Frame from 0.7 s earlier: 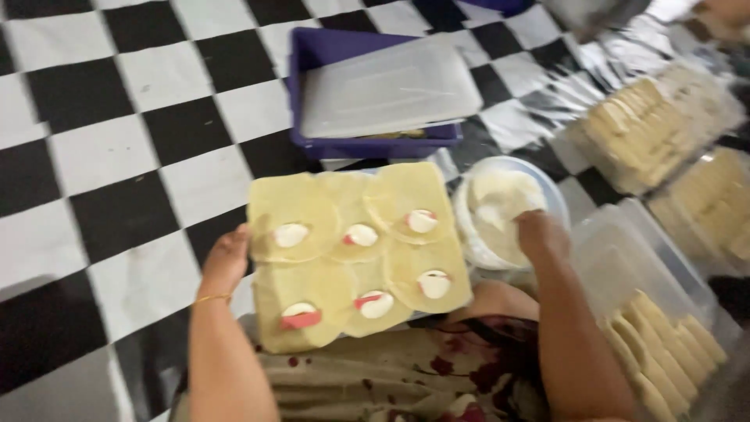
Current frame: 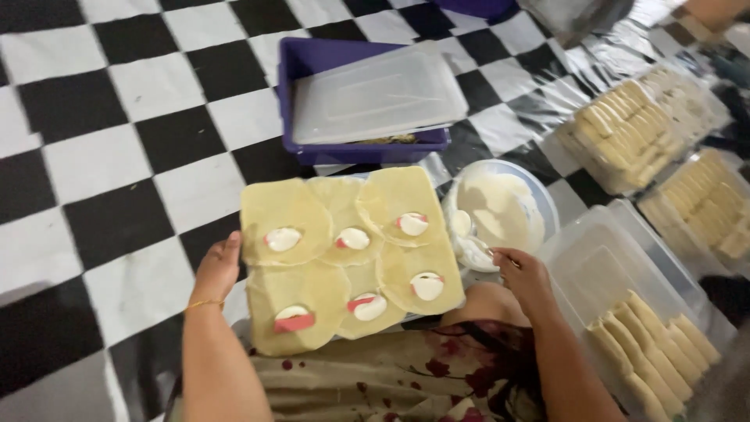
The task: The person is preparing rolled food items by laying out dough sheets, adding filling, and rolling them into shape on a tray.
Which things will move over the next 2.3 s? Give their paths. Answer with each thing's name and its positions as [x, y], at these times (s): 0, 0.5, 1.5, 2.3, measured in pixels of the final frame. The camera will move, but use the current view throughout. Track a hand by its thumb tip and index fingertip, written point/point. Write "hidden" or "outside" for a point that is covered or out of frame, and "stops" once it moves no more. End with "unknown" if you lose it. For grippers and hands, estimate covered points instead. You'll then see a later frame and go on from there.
metal spoon: [480, 251] [332, 279] [484, 239] [473, 208]
right hand: [497, 258]/[493, 254] [379, 296]/[365, 287] [506, 249]/[502, 247] [498, 232]/[494, 228]

